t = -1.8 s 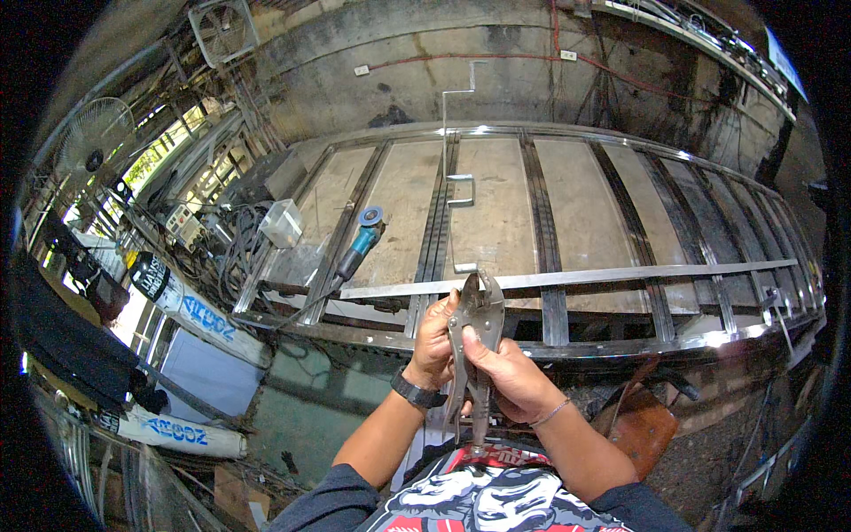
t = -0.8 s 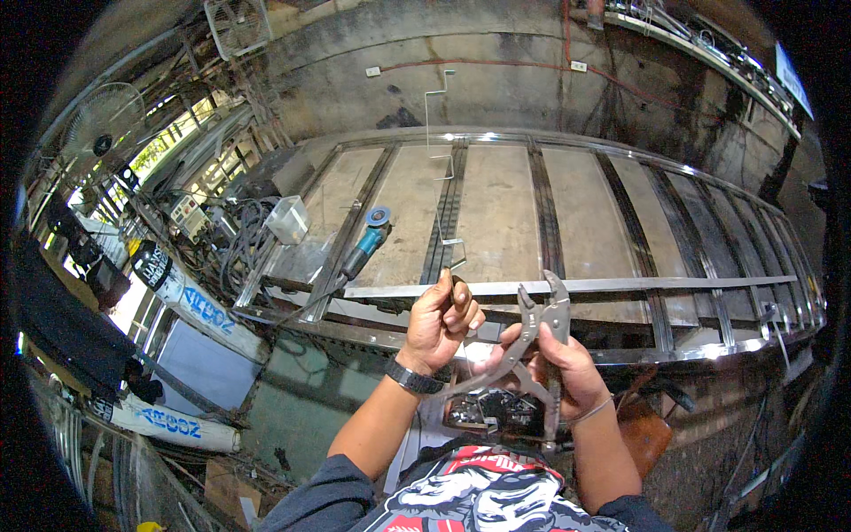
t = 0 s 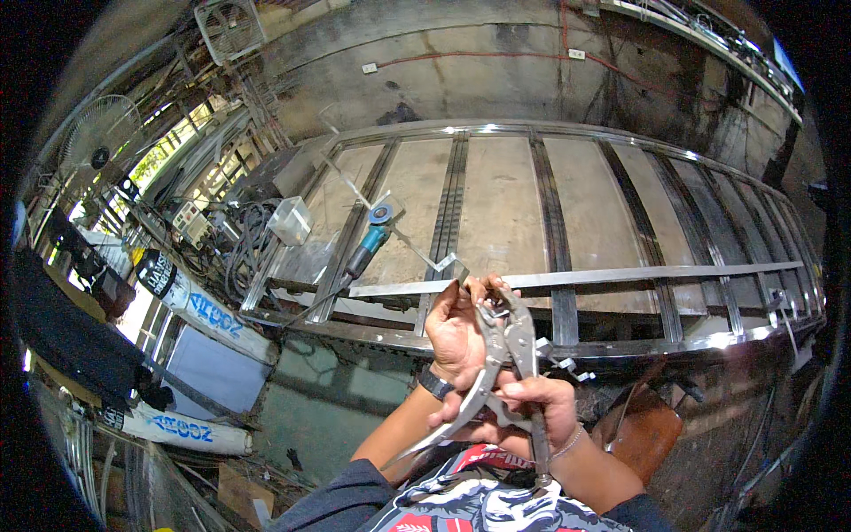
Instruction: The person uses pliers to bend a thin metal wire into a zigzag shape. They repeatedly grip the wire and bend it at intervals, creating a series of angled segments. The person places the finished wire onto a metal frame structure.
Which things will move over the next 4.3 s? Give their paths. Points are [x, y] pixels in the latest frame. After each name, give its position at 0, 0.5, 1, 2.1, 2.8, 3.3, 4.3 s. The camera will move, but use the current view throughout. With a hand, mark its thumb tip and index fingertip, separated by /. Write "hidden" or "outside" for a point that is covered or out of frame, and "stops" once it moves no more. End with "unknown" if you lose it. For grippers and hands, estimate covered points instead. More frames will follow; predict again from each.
steel locking pliers: [509, 362] [483, 358] [484, 358] [527, 347] [559, 426] [552, 449] [544, 432]
zigzag metal strip: [459, 269] [462, 272] [466, 274] [500, 299] [553, 443] [561, 457] [558, 436]
left hand: [450, 280]/[473, 304] [446, 297]/[493, 296] [457, 295]/[487, 292] [475, 326]/[485, 307] [510, 421]/[533, 398] [511, 439]/[535, 417] [512, 430]/[534, 399]
right hand: [517, 384]/[459, 383] [490, 352]/[446, 360] [485, 349]/[447, 355] [509, 369]/[515, 376] [532, 435]/[537, 421] [528, 459]/[538, 444] [529, 441]/[527, 423]

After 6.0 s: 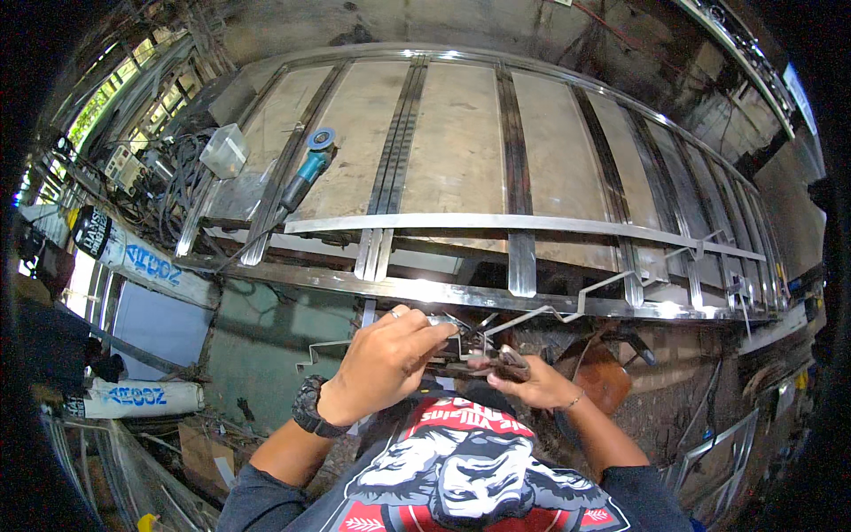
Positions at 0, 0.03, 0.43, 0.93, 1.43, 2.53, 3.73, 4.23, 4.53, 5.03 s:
steel locking pliers: [503, 366] [507, 366] [497, 349] [482, 334] [484, 334] [481, 321] [497, 314] [525, 324] [490, 329] [468, 332]
zigzag metal strip: [488, 335] [487, 328] [478, 287] [485, 297] [486, 300] [467, 271] [432, 261] [422, 239] [449, 243] [455, 251]
left hand: [433, 352]/[455, 331] [429, 348]/[452, 325] [431, 315]/[440, 290] [444, 327]/[440, 312] [446, 324]/[447, 325] [434, 304]/[449, 294] [404, 285]/[416, 291] [397, 263]/[415, 270] [415, 271]/[432, 283] [423, 279]/[437, 289]
right hand: [488, 383]/[479, 367] [488, 381]/[479, 367] [479, 363]/[489, 356] [470, 347]/[484, 336] [478, 358]/[482, 324] [488, 342]/[501, 318] [503, 337]/[507, 319] [536, 332]/[501, 308] [499, 357]/[449, 327] [466, 352]/[432, 330]

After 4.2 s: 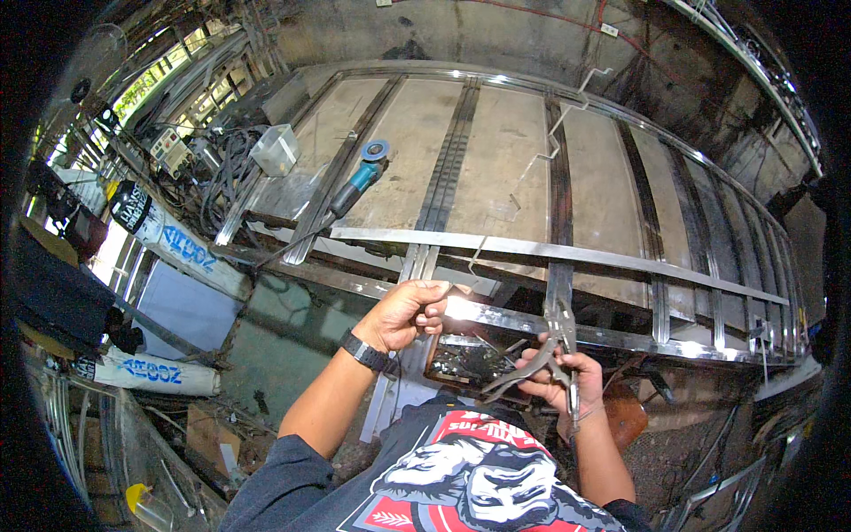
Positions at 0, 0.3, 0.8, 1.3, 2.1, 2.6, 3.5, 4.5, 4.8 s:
steel locking pliers: [558, 352] [530, 354] [509, 355] [511, 363] [504, 366] [514, 360] [518, 361] [517, 357] [565, 342]
zigzag metal strip: [472, 263] [497, 269] [504, 278] [502, 283] [493, 286] [501, 282] [505, 281] [499, 271] [488, 267]
left hand: [446, 283]/[462, 292] [464, 293]/[477, 306] [471, 301]/[481, 312] [471, 307]/[483, 314] [465, 310]/[477, 320] [471, 312]/[481, 307] [474, 317]/[469, 307] [469, 295]/[466, 289] [457, 297]/[457, 283]
right hand: [568, 360]/[538, 336] [536, 380]/[491, 348] [505, 373]/[475, 350] [494, 379]/[476, 363] [488, 387]/[478, 378] [499, 382]/[487, 372] [504, 384]/[493, 376] [514, 380]/[490, 366] [554, 363]/[529, 354]

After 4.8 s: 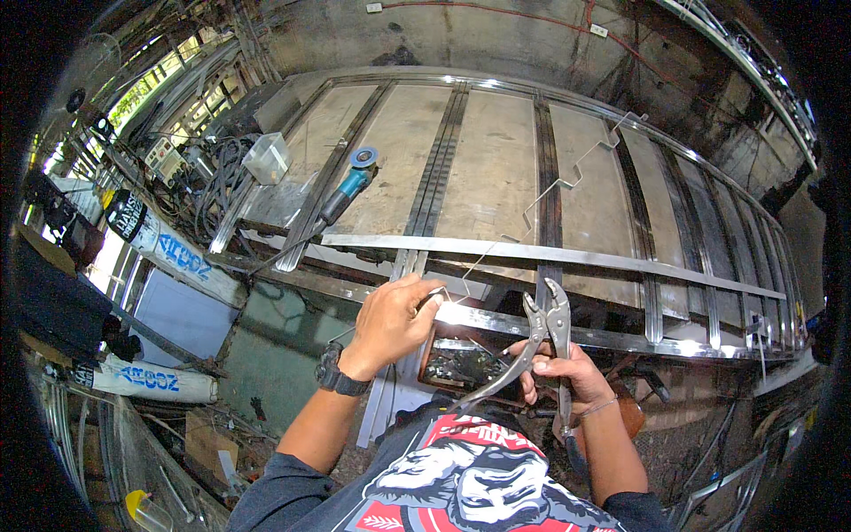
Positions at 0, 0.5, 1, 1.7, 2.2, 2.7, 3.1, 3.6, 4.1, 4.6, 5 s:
steel locking pliers: [549, 343] [545, 335] [524, 339] [518, 340] [525, 349] [536, 364] [532, 369] [528, 376] [539, 353] [530, 359] [524, 346]
zigzag metal strip: [471, 270] [485, 288] [491, 300] [498, 319] [499, 341] [510, 361] [509, 369] [508, 377] [522, 367] [515, 370] [511, 351]
left hand: [441, 300]/[440, 287] [447, 314]/[446, 294] [449, 323]/[451, 298] [451, 338]/[455, 308] [473, 347]/[468, 322] [495, 379]/[492, 339] [489, 392]/[484, 349] [489, 399]/[492, 356] [486, 390]/[501, 330] [473, 382]/[487, 347] [470, 365]/[481, 330]
right hand: [538, 364]/[514, 356] [522, 352]/[515, 335] [522, 361]/[518, 326] [527, 356]/[525, 316] [526, 345]/[527, 308] [518, 362]/[526, 323] [518, 376]/[514, 338] [506, 389]/[504, 343] [522, 340]/[526, 315] [510, 342]/[522, 313] [509, 335]/[520, 296]

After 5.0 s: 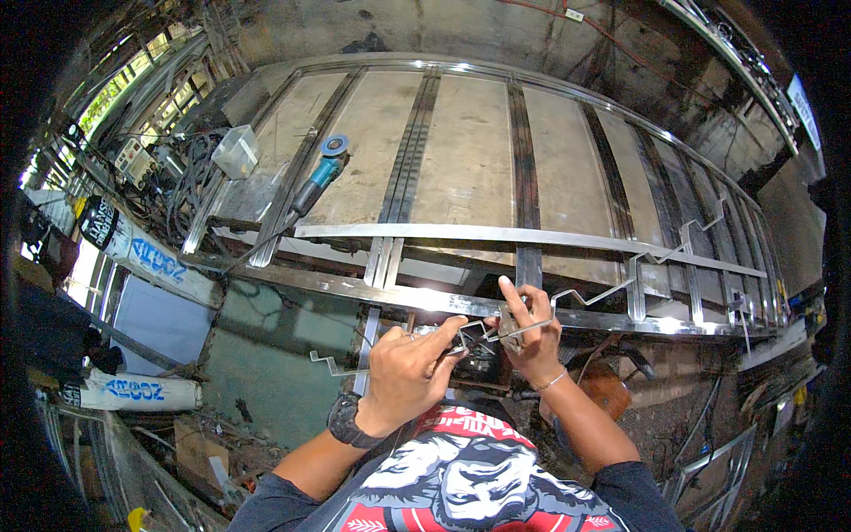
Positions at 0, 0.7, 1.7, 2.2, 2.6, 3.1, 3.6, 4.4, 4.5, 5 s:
steel locking pliers: [509, 331] [534, 328] [557, 334] [465, 364] [474, 375] [491, 378] [489, 378] [499, 374] [531, 366] [527, 344]
zigzag metal strip: [497, 338] [454, 280] [453, 235] [468, 260] [471, 273] [479, 280] [478, 282] [460, 263] [452, 260] [459, 269]
left hand: [456, 355]/[466, 318] [435, 320]/[426, 294] [456, 286]/[451, 261] [456, 312]/[458, 289] [453, 325]/[467, 303] [475, 334]/[483, 328] [474, 336]/[481, 330] [459, 301]/[470, 309] [452, 298]/[466, 308] [458, 312]/[469, 319]
right hand: [492, 321]/[503, 281] [520, 321]/[508, 322] [545, 380]/[486, 337] [476, 396]/[417, 376] [475, 396]/[434, 387] [490, 399]/[473, 401] [480, 406]/[473, 406] [491, 414]/[439, 395] [515, 400]/[465, 375] [516, 378]/[495, 354]

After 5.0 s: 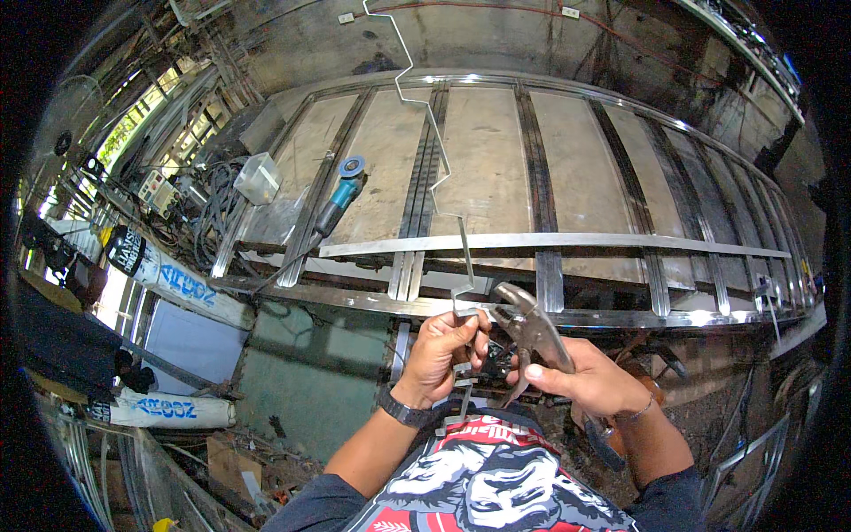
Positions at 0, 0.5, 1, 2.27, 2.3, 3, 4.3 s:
steel locking pliers: [539, 343] [518, 344] [525, 360] [518, 345] [518, 342] [549, 337] [515, 361]
zigzag metal strip: [471, 275] [474, 275] [495, 285] [463, 278] [460, 275] [457, 257] [486, 282]
left hand: [472, 317]/[484, 323] [475, 326]/[483, 326] [472, 327]/[482, 330] [452, 311]/[461, 310] [451, 312]/[461, 312] [449, 294]/[463, 306] [467, 322]/[476, 322]
right hand: [527, 377]/[508, 355] [507, 377]/[490, 357] [511, 400]/[506, 392] [520, 381]/[519, 372] [524, 377]/[523, 368] [556, 347]/[516, 347] [509, 406]/[479, 383]

